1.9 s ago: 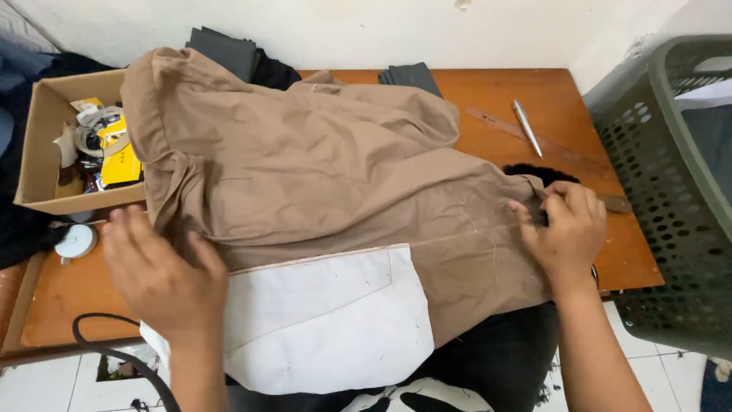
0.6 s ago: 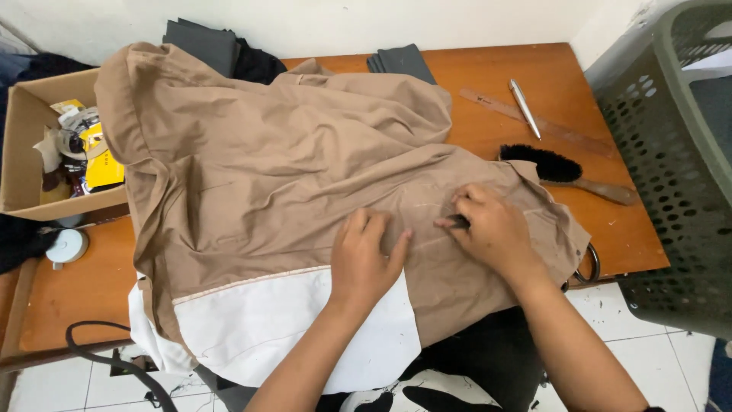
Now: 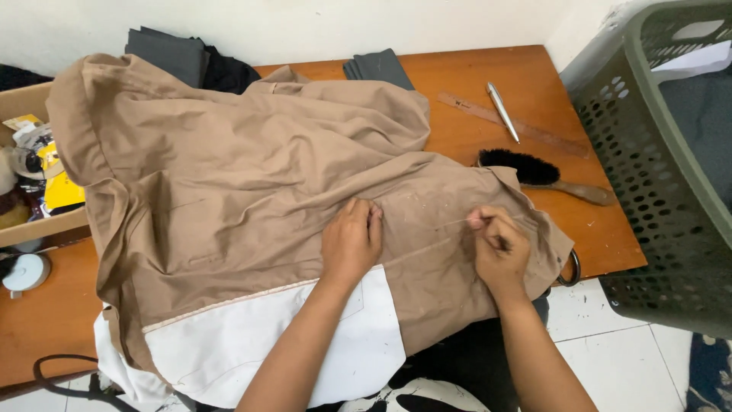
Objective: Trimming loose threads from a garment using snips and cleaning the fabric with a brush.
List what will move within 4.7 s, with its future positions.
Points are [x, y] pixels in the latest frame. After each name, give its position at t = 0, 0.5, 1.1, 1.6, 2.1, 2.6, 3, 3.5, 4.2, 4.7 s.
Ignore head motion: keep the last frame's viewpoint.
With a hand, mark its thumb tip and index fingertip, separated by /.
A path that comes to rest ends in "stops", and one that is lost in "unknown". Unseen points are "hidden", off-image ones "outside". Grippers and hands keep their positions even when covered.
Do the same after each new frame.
small black thread snips: [499, 241] [452, 225] [399, 207] [392, 204] [393, 206] [424, 188] [408, 197] [418, 191] [424, 185] [435, 175]
left hand: [378, 214]/[375, 215] [369, 207]/[370, 209] [373, 208]/[375, 209] [377, 212]/[375, 215] [375, 211]/[374, 215] [355, 198]/[361, 199] [362, 201]/[365, 203] [359, 200]/[366, 204] [434, 306]/[430, 306] [394, 295]/[362, 267]
right hand: [473, 215]/[495, 253] [542, 229]/[534, 220] [394, 206]/[389, 199] [396, 202]/[387, 199] [395, 205]/[389, 201] [390, 209]/[400, 173] [387, 197]/[383, 190] [406, 189]/[401, 180] [427, 177]/[418, 174] [441, 167]/[423, 170]

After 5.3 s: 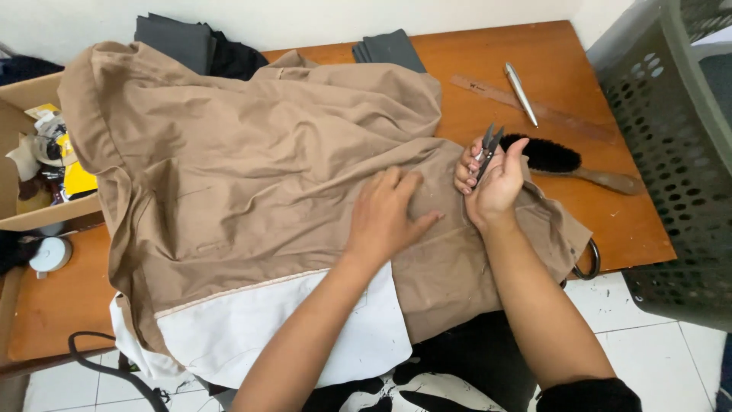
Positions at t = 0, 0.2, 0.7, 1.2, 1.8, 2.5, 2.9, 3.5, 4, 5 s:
small black thread snips: [486, 153] [486, 153] [476, 151] [452, 172] [445, 171] [443, 174] [442, 174] [443, 175] [470, 168] [528, 167]
left hand: [433, 217]/[419, 184] [412, 185]/[414, 174] [414, 168]/[416, 169] [421, 162]/[426, 160] [421, 164]/[412, 135] [420, 164]/[412, 145] [419, 163]/[410, 145] [421, 164]/[411, 148] [420, 164]/[410, 149] [410, 170]/[415, 153]
right hand: [529, 140]/[473, 150] [528, 136]/[474, 150] [511, 131]/[462, 152] [428, 173]/[430, 157] [430, 168]/[430, 163] [429, 170]/[431, 166] [429, 169]/[430, 166] [426, 170]/[430, 168] [438, 157]/[439, 154] [515, 150]/[497, 160]

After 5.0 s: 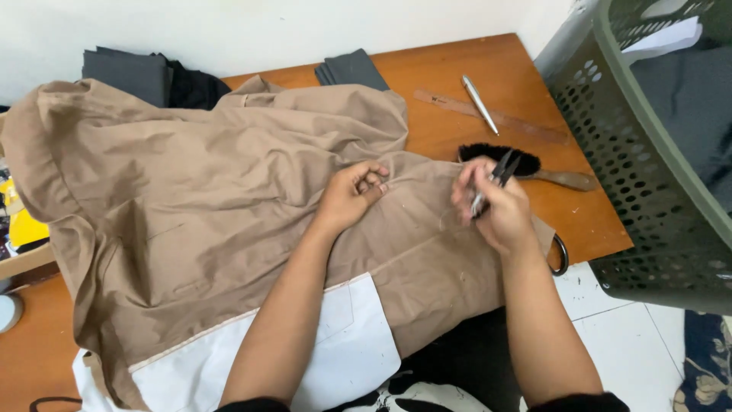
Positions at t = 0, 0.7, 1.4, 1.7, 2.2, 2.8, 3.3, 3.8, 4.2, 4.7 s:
small black thread snips: [494, 181] [591, 204] [578, 141] [543, 218] [603, 234] [403, 346] [417, 333] [388, 327] [335, 303] [333, 302]
wooden brush with black bristles: [528, 168] [528, 168] [528, 168] [528, 168] [528, 168] [528, 168] [528, 168] [532, 168] [605, 167] [533, 243]
large black scissors: [558, 255] [558, 255] [558, 255] [558, 255] [558, 255] [558, 255] [558, 255] [558, 255] [558, 255] [548, 279]
left hand: [383, 189]/[386, 173] [370, 176]/[381, 169] [394, 186]/[400, 180] [391, 196]/[387, 176] [382, 195]/[382, 168] [411, 328]/[429, 300] [416, 315]/[421, 300] [415, 314]/[416, 314] [331, 288]/[336, 263] [350, 293]/[333, 265]
right hand: [480, 166]/[464, 175] [546, 181]/[563, 177] [569, 127]/[558, 135] [523, 216]/[531, 223] [580, 216]/[596, 221] [467, 352]/[452, 327] [538, 269]/[544, 246] [548, 195]/[559, 165] [628, 229]/[618, 230] [535, 281]/[550, 294]

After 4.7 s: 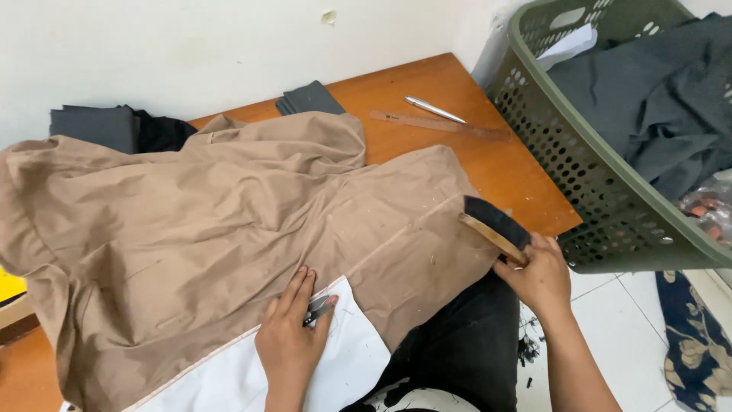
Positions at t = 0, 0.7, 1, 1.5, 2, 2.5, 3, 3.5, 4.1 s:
small black thread snips: [316, 309] [315, 311] [316, 313] [312, 311] [310, 308] [311, 310] [305, 314] [283, 311] [276, 312]
wooden brush with black bristles: [498, 232] [652, 227] [505, 96] [465, 68] [461, 261] [506, 182] [479, 149] [485, 159] [405, 272]
large black scissors: [511, 259] [572, 221] [483, 111] [454, 92] [462, 99] stops
left hand: [331, 297]/[311, 274] [329, 298]/[313, 272] [328, 298]/[312, 272] [331, 296]/[309, 271] [352, 318]/[303, 272] [354, 322]/[301, 273] [352, 321]/[297, 278] [283, 304]/[280, 277] [279, 298]/[281, 276]
right hand: [501, 263]/[516, 273] [591, 243]/[601, 245] [499, 130]/[514, 138] [463, 96]/[486, 105] [493, 294]/[479, 305] [513, 213]/[508, 236] [484, 179]/[483, 195] [492, 191]/[495, 211] [444, 317]/[439, 322]

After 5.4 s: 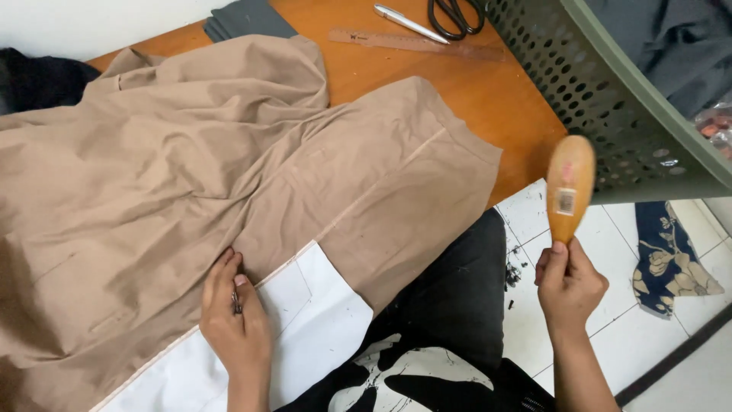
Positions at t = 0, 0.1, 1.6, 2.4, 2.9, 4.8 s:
small black thread snips: [237, 299] [237, 299] [246, 294] [242, 301] [203, 324] hidden
wooden brush with black bristles: [567, 197] [548, 213] [389, 332] [360, 283] [346, 246] [235, 329]
left hand: [236, 282]/[240, 257] [238, 280]/[241, 257] [248, 276]/[240, 255] [241, 284]/[239, 257] [197, 302]/[221, 278] unknown
right hand: [549, 248]/[536, 252] [545, 260]/[526, 276] [426, 316]/[415, 316] [413, 313]/[407, 263] [406, 280]/[392, 260] [329, 318]/[297, 305]

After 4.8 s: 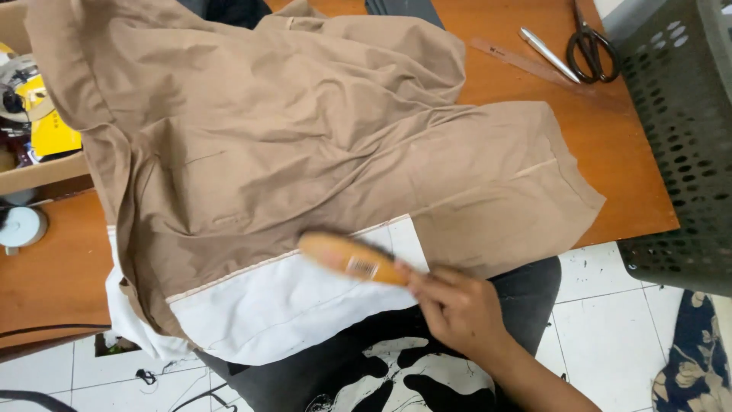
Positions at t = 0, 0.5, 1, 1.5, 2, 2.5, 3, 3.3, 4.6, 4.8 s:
small black thread snips: hidden hidden [287, 340] [390, 345] [344, 267] [350, 272] stops
wooden brush with black bristles: [358, 263] [338, 256] [435, 201] [542, 140] [542, 140] hidden hidden hidden hidden hidden
right hand: [421, 289]/[402, 266] [402, 284]/[393, 263] unknown

